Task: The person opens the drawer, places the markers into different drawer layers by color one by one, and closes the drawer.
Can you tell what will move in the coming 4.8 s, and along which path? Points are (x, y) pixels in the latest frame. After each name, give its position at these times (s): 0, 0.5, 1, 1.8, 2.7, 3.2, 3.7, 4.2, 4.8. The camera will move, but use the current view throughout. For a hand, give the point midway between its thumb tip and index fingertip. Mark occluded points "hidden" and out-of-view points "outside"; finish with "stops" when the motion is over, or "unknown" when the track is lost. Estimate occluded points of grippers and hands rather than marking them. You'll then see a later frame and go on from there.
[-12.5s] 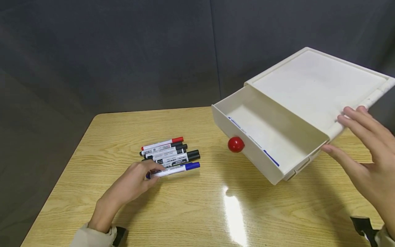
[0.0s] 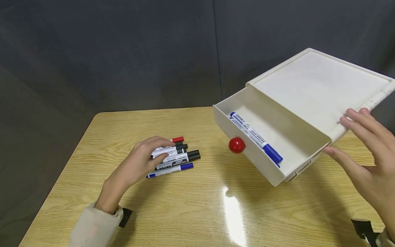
left hand: (175, 149) (170, 153) (167, 156) (163, 161) (161, 167) (161, 170) (160, 173) (161, 173) (163, 169)

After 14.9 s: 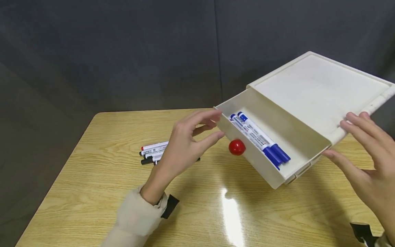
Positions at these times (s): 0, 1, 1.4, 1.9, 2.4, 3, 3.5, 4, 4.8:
white drawer with red knob: (268, 139) (268, 138) (269, 137) (274, 133) (278, 130) (281, 127) stops
left hand: (222, 125) (238, 146) (239, 145) (251, 138) (264, 129) (271, 124) (271, 123) (267, 126) (266, 141)

